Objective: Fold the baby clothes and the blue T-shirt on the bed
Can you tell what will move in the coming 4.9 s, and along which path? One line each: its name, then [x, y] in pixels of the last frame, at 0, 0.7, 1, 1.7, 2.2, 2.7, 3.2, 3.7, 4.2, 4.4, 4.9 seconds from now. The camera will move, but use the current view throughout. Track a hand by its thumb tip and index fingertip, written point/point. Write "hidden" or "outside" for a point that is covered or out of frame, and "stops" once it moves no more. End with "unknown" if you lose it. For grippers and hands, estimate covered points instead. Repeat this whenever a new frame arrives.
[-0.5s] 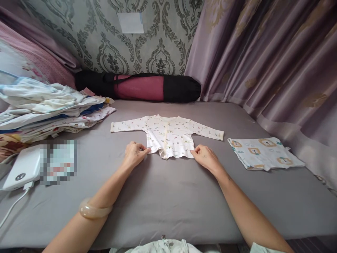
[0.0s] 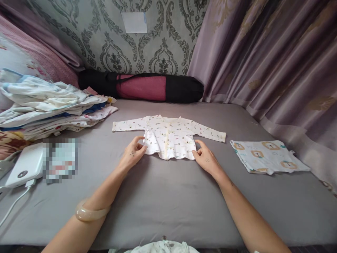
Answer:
left hand: [146, 147]/[146, 140] [144, 148]/[144, 146] [147, 139]/[147, 135] [148, 142]/[147, 139] [145, 144]/[146, 140] [141, 145]/[144, 141] [164, 160]/[162, 157] [164, 155]/[163, 159] [164, 159]/[163, 164] [148, 142]/[149, 143] [142, 144]/[139, 147]
right hand: [194, 151]/[194, 142] [196, 152]/[193, 151] [177, 141]/[177, 134] [172, 141]/[176, 133] [162, 149]/[164, 137] [155, 181]/[147, 177] [168, 157]/[167, 158] [171, 147]/[169, 150] [168, 155]/[168, 161] [169, 153]/[169, 158] [168, 156]/[165, 157]

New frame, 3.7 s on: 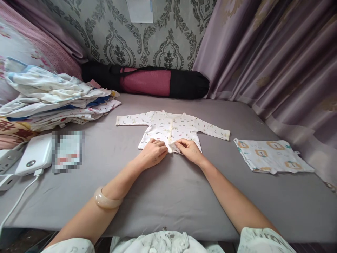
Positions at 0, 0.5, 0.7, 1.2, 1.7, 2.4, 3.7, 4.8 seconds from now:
left hand: [168, 151]/[166, 154] [167, 155]/[167, 159] [152, 137]/[153, 138] [146, 139]/[143, 141] [146, 139]/[143, 142] [169, 142]/[171, 137] unknown
right hand: [175, 143]/[173, 146] [172, 151]/[171, 156] [173, 149]/[172, 154] [172, 151]/[169, 153] [184, 143]/[183, 135] [196, 132]/[196, 126] [200, 121]/[201, 116] [222, 121]/[219, 121]

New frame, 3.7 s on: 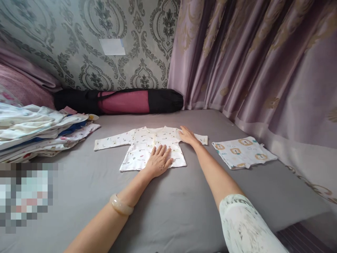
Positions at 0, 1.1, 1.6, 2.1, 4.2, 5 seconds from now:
right hand: [180, 131]/[180, 126] [198, 128]/[196, 129] [195, 119]/[194, 118] [197, 116]/[197, 116] [178, 121]/[176, 121] [167, 133]/[174, 129]

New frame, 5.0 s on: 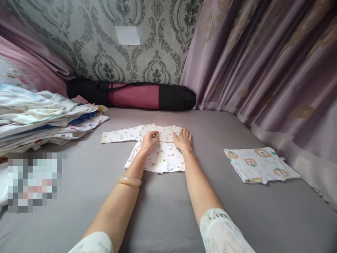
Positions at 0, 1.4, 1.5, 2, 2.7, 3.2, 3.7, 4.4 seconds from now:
left hand: [157, 138]/[159, 133] [155, 136]/[155, 134] [154, 135]/[154, 134] [149, 133]/[148, 133] [121, 132]/[119, 131] [114, 135]/[105, 135] [114, 136]/[104, 136] [110, 138]/[104, 136]
right hand: [175, 133]/[183, 129] [166, 134]/[172, 129] [166, 133]/[172, 129] unknown

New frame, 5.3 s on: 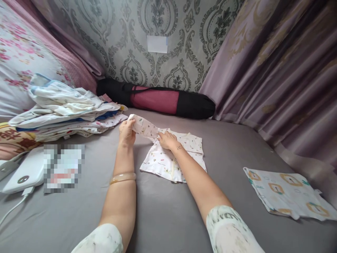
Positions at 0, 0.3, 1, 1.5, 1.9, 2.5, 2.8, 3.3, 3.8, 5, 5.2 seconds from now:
left hand: [136, 120]/[133, 120] [156, 122]/[151, 120] [177, 127]/[174, 127] [161, 144]/[157, 137] [158, 145]/[156, 142] [155, 147]/[153, 146] [154, 148]/[153, 147] [156, 147]/[153, 147] [156, 147]/[153, 148] [152, 135]/[152, 136] [154, 134]/[156, 134]
right hand: [159, 138]/[159, 135] [156, 138]/[158, 132] [189, 132]/[178, 135] [183, 142]/[184, 132] [186, 144]/[183, 133] [171, 143]/[175, 137] unknown

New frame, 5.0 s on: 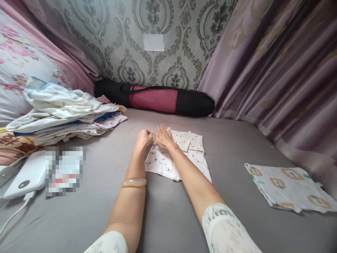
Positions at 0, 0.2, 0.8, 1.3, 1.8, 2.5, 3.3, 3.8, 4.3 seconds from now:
white patterned long-sleeved baby shirt: [177, 154] [177, 154] [178, 154] [176, 154] [177, 153] [178, 155] [180, 149] [181, 140] [179, 139]
left hand: [151, 134]/[152, 135] [154, 133]/[156, 133] [162, 134]/[165, 132] [171, 141]/[169, 137] [165, 148]/[164, 137] [152, 164]/[148, 151] [156, 150]/[157, 150] [160, 129]/[162, 129] [160, 128]/[159, 131]
right hand: [156, 133]/[158, 127] [161, 134]/[165, 128] [171, 134]/[173, 126] [175, 139]/[177, 133] [196, 162]/[193, 149] [204, 174]/[203, 163] [205, 158]/[203, 156] [203, 137]/[202, 137] [201, 137]/[201, 136]

